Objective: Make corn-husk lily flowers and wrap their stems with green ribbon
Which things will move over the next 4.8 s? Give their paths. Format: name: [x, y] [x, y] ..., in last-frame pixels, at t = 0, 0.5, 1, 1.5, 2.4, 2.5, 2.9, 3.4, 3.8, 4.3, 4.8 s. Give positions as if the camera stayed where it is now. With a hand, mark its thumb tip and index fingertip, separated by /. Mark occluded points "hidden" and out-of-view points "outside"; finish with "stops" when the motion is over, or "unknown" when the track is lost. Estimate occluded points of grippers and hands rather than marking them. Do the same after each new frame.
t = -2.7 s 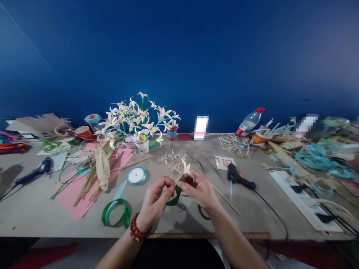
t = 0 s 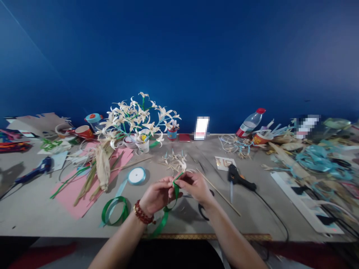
white corn-husk lily flower: [182, 170] [177, 171] [173, 171] [174, 172] [171, 176] [170, 175] [169, 175] [169, 173] [168, 172] stops
green ribbon strip: [174, 200] [174, 197] [171, 195] [170, 207] [171, 212] [171, 213] [169, 203] [170, 210] [170, 206] [170, 211] [170, 213]
left hand: [175, 183]/[172, 187] [175, 178]/[175, 180] [173, 177]/[172, 180] [176, 181]/[173, 182] [173, 185]/[172, 187] [173, 185]/[172, 187] [173, 183]/[170, 183] stops
right hand: [175, 180]/[175, 182] [176, 183]/[176, 185] [175, 183]/[176, 186] [174, 183]/[178, 189] [173, 192]/[179, 190] [173, 191]/[178, 190] [175, 185]/[177, 188] stops

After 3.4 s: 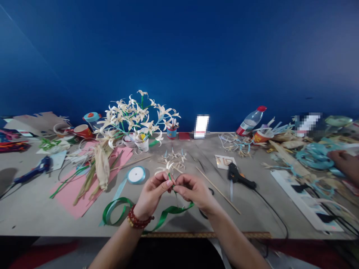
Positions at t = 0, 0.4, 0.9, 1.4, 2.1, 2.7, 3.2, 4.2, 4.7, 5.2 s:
white corn-husk lily flower: [169, 172] [167, 171] [168, 172] [166, 171] [150, 173] [156, 179] [161, 181] [151, 176] [160, 173] [154, 172]
green ribbon strip: [170, 210] [170, 205] [170, 210] [170, 212] [164, 211] [162, 214] [165, 216] [159, 210] [167, 199] [165, 195]
black-handled scissors: [204, 212] [204, 212] [204, 212] [204, 212] [204, 212] [204, 212] [204, 212] [201, 195] [206, 203] [206, 205]
left hand: [173, 181]/[171, 183] [171, 180]/[170, 184] [171, 182]/[171, 185] [171, 180]/[169, 183] [159, 178]/[160, 183] [164, 184]/[167, 188] [167, 182]/[167, 184] [160, 181]/[161, 182] [167, 179]/[166, 182] [164, 175]/[164, 177]
right hand: [173, 187]/[177, 190] [174, 185]/[174, 188] [173, 188]/[176, 190] [173, 186]/[175, 190] [184, 217]/[176, 216] [177, 190]/[176, 196] [171, 198]/[175, 192] [195, 189]/[194, 190] [214, 210]/[208, 203] [213, 215]/[211, 212]

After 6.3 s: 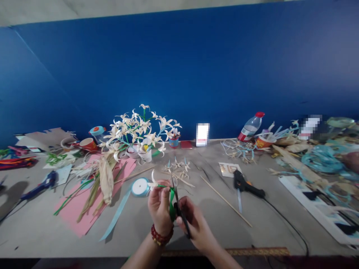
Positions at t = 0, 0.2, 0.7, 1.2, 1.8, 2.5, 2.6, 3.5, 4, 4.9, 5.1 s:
white corn-husk lily flower: [156, 184] [156, 185] [155, 182] [160, 183] [159, 185] [165, 184] [165, 184] [226, 160] [220, 159] [172, 174] [172, 175]
green ribbon strip: [172, 207] [172, 208] [169, 208] [172, 210] [171, 211] [173, 213] [173, 213] [197, 215] [197, 214] [180, 205] [181, 205]
black-handled scissors: [179, 207] [179, 208] [186, 212] [192, 216] [193, 220] stops
black hot glue gun: [244, 185] [244, 185] [244, 185] [244, 185] [243, 182] [246, 177] [246, 176] [249, 176] [282, 177] [216, 200] [213, 200]
left hand: [167, 186]/[169, 186] [167, 188]/[168, 186] [165, 185]/[165, 186] [169, 188]/[168, 190] [170, 189]/[167, 191] [174, 189]/[172, 190] [174, 190]/[172, 191] [230, 164]/[229, 163] [225, 164]/[226, 163] [182, 181]/[180, 185] [181, 181]/[179, 186]
right hand: [174, 220]/[179, 211] [175, 218]/[179, 210] [181, 217]/[191, 216] [204, 220]/[205, 211] [246, 189]/[243, 182] [251, 184]/[247, 180] [250, 184]/[248, 181] [253, 182]/[247, 178] [276, 180]/[266, 180] [212, 206]/[206, 215] [207, 207]/[204, 212]

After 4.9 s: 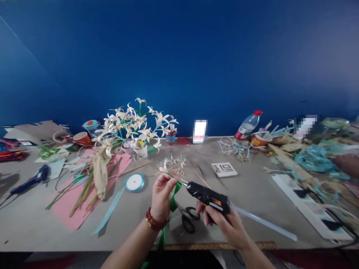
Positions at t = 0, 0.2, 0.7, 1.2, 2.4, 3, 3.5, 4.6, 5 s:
white corn-husk lily flower: [167, 170] [166, 171] [167, 171] [167, 168] [166, 167] [165, 167] [164, 167] [164, 171] [161, 180]
black hot glue gun: [209, 198] [206, 199] [203, 199] [203, 207] [202, 212] [201, 209] [202, 209] [238, 186] [241, 186]
left hand: [176, 178]/[174, 181] [175, 178]/[173, 182] [176, 178]/[174, 183] [178, 178]/[174, 183] [177, 177]/[172, 182] [177, 175]/[172, 183] [176, 174]/[171, 181] [173, 181]/[169, 184] [173, 185]/[172, 189]
right hand: [205, 203]/[199, 212] [200, 204]/[197, 209] [200, 205]/[199, 207] [201, 210]/[197, 203] [202, 212]/[199, 209] [202, 208]/[200, 208] [203, 207]/[201, 207] [246, 188]/[240, 177] [173, 215]/[174, 203]

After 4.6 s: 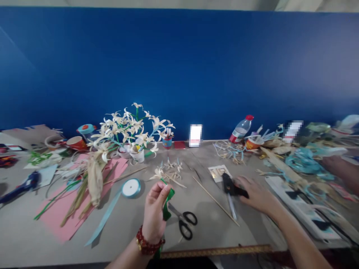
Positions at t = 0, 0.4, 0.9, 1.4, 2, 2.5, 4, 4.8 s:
white corn-husk lily flower: [160, 176] [157, 185] [152, 185] [160, 186] [160, 192] [161, 194] [161, 194] [159, 203]
green ribbon strip: [167, 209] [170, 208] [166, 226] [193, 232] [192, 235] [193, 238] [188, 246] [175, 228]
left hand: [169, 185]/[164, 189] [169, 190]/[168, 193] [161, 189]/[158, 193] [168, 196]/[164, 201] [167, 205]/[167, 209] [169, 208]/[166, 210] [174, 200]/[174, 203] [171, 202]/[173, 206]
right hand: [240, 190]/[234, 179] [169, 220]/[170, 208] [184, 206]/[181, 206] [177, 201]/[178, 201] [171, 210]/[175, 206] [171, 215]/[175, 209] [179, 207]/[178, 218] [178, 211]/[179, 212]

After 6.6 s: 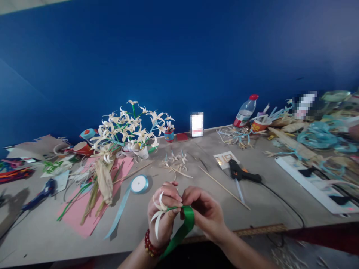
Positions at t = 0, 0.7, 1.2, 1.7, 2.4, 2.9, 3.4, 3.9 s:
white corn-husk lily flower: [163, 210] [160, 210] [159, 215] [157, 218] [156, 207] [158, 210] [160, 213] [162, 209]
green ribbon strip: [187, 224] [184, 227] [183, 231] [180, 236] [172, 234] [171, 241] [170, 243] [169, 245]
right hand: [187, 208]/[186, 208] [183, 212]/[183, 210] [181, 214]/[183, 216] [179, 215]/[181, 219] [181, 220]/[174, 218] [181, 224]/[178, 224] [180, 224]/[180, 225] [182, 223]/[182, 225]

